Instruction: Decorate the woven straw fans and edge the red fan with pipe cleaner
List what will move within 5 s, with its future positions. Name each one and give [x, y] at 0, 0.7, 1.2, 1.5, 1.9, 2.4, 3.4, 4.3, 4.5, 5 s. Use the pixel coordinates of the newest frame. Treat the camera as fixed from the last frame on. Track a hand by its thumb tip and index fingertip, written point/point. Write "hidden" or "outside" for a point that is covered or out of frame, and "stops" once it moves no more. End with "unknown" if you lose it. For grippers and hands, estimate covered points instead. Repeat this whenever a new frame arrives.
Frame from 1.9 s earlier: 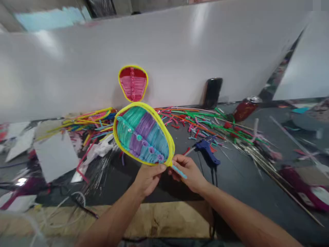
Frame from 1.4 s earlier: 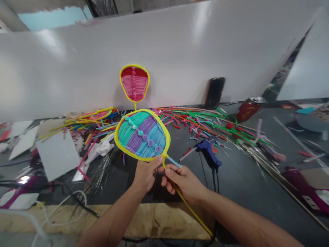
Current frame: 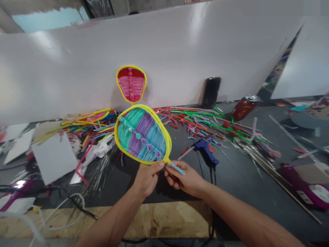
teal, purple and blue woven fan: [143, 135] [133, 132] [151, 136] [146, 137] [146, 135] [147, 138] [148, 136] [145, 133] [146, 131] [153, 132]
yellow pipe cleaner: [168, 162] [170, 162] [172, 164] [169, 157] [171, 160] [173, 165] [174, 162] [172, 158] [171, 159] [178, 175]
left hand: [166, 163]/[164, 164] [163, 159]/[159, 154] [167, 165]/[166, 160] [163, 159]/[161, 156] [167, 160]/[167, 152] [167, 161]/[168, 154] [170, 161]/[170, 155] [164, 157]/[163, 156] [164, 157]/[163, 156] [165, 158]/[167, 158]
right hand: [165, 163]/[166, 175] [170, 165]/[165, 170] [170, 160]/[169, 164] [175, 157]/[171, 154] [171, 161]/[170, 162] [171, 162]/[172, 165] [174, 163]/[173, 164] [172, 159]/[170, 163] [172, 161]/[169, 163] [170, 162]/[172, 169]

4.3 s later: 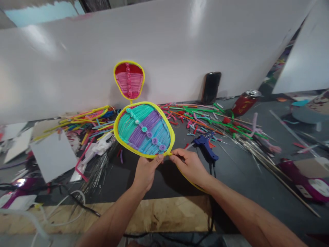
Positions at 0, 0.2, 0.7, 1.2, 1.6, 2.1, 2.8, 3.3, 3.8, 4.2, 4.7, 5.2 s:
teal, purple and blue woven fan: [144, 130] [144, 128] [151, 129] [153, 130] [153, 130] [142, 124] [143, 138] stops
yellow pipe cleaner: [171, 155] [170, 156] [177, 171] [169, 157] [168, 158] [172, 160] [173, 157] [170, 160] [171, 163] [166, 161] [169, 160] [165, 159]
left hand: [163, 154]/[162, 153] [163, 154]/[162, 153] [164, 155]/[166, 155] [161, 154]/[160, 152] [161, 156]/[161, 153] [160, 157]/[161, 149] [164, 155]/[162, 147] [165, 158]/[159, 146] [164, 158]/[158, 144] [164, 156]/[159, 145] [162, 156]/[157, 145] [161, 155]/[161, 156]
right hand: [171, 156]/[169, 160] [171, 157]/[169, 160] [168, 159]/[171, 165] [171, 156]/[170, 159] [170, 156]/[171, 158] [169, 164]/[165, 165] [172, 160]/[167, 153] [171, 163]/[165, 158] [171, 165]/[166, 156] [171, 165]/[164, 159] [170, 163]/[168, 164] [164, 164]/[165, 174]

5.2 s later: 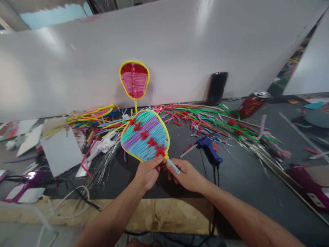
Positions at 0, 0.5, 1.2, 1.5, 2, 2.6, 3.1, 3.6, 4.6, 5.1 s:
teal, purple and blue woven fan: [145, 137] [137, 134] [147, 137] [143, 135] [143, 135] [147, 133] [142, 132] [140, 132] [147, 134] [146, 134]
yellow pipe cleaner: [167, 158] [168, 163] [171, 157] [170, 159] [171, 159] [175, 172] [170, 157] [168, 169] [169, 167] [167, 166]
left hand: [163, 154]/[163, 155] [164, 154]/[157, 145] [165, 157]/[162, 150] [165, 156]/[160, 146] [167, 158]/[162, 146] [168, 170]/[168, 163] [162, 156]/[160, 148] [164, 157]/[163, 153] [166, 158]/[163, 150] [165, 158]/[162, 151]
right hand: [166, 164]/[167, 174] [168, 171]/[171, 183] [175, 157]/[168, 155] [174, 161]/[172, 160] [174, 157]/[174, 161] [172, 168]/[171, 174] [174, 155]/[170, 154] [168, 166]/[163, 168] [171, 166]/[166, 161] [171, 168]/[164, 162]

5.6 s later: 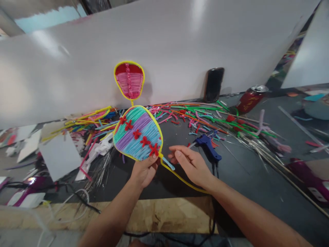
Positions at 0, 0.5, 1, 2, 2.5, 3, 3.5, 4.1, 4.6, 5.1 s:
teal, purple and blue woven fan: [138, 134] [128, 136] [136, 137] [138, 138] [130, 135] [129, 138] [136, 138] [134, 136] [131, 137] [128, 136]
yellow pipe cleaner: [166, 166] [160, 162] [167, 155] [168, 159] [167, 158] [163, 164] [169, 158] [173, 158] [165, 163] [167, 158]
left hand: [157, 154]/[153, 146] [154, 150]/[149, 145] [159, 155]/[154, 148] [160, 157]/[157, 149] [161, 156]/[156, 147] [158, 152]/[152, 146] [159, 155]/[156, 148] [162, 157]/[159, 151] [159, 154]/[155, 147] [158, 153]/[154, 145]
right hand: [176, 153]/[168, 150] [164, 173]/[160, 167] [175, 153]/[174, 159] [171, 158]/[172, 165] [173, 159]/[175, 167] [163, 178]/[166, 181] [172, 159]/[174, 165] [177, 152]/[177, 158] [165, 174]/[167, 178] [173, 159]/[170, 163]

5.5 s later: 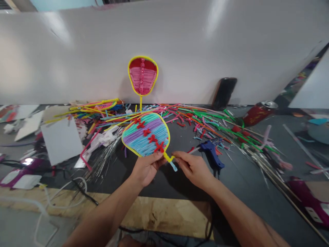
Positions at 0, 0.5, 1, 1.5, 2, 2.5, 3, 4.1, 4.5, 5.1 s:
teal, purple and blue woven fan: [146, 134] [146, 133] [150, 126] [147, 126] [141, 133] [139, 130] [136, 131] [132, 128] [140, 132] [132, 128]
yellow pipe cleaner: [170, 159] [174, 171] [175, 174] [171, 162] [166, 161] [173, 157] [166, 163] [170, 161] stops
left hand: [162, 152]/[160, 147] [167, 155]/[163, 147] [170, 163]/[168, 151] [169, 159]/[165, 152] [168, 154]/[163, 151] [168, 156]/[163, 149] [167, 154]/[162, 149] stops
right hand: [177, 160]/[171, 157] [177, 162]/[172, 160] [171, 165]/[171, 169] [174, 159]/[174, 162] [165, 171]/[166, 181] [178, 157]/[175, 163] [163, 175]/[166, 179] [172, 166]/[173, 171] [171, 164]/[171, 168] [178, 156]/[179, 162]

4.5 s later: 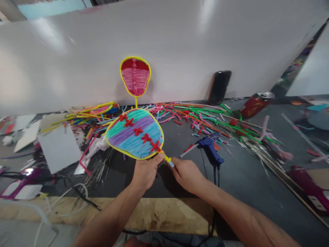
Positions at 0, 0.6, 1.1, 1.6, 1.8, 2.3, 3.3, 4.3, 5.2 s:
teal, purple and blue woven fan: [135, 134] [127, 131] [128, 133] [132, 134] [130, 134] [131, 134] [131, 136] [118, 133] [122, 132]
left hand: [165, 155]/[159, 149] [163, 154]/[158, 147] [162, 153]/[157, 147] [163, 154]/[157, 148] [162, 153]/[157, 147] [162, 152]/[156, 147] [162, 151]/[157, 148] [158, 150]/[153, 144] [161, 153]/[157, 148]
right hand: [169, 163]/[171, 167] [176, 155]/[177, 161] [163, 175]/[166, 177] [171, 161]/[172, 166] [163, 172]/[166, 176] [171, 160]/[172, 166] [167, 162]/[165, 172] [168, 166]/[168, 173] [171, 158]/[171, 163]

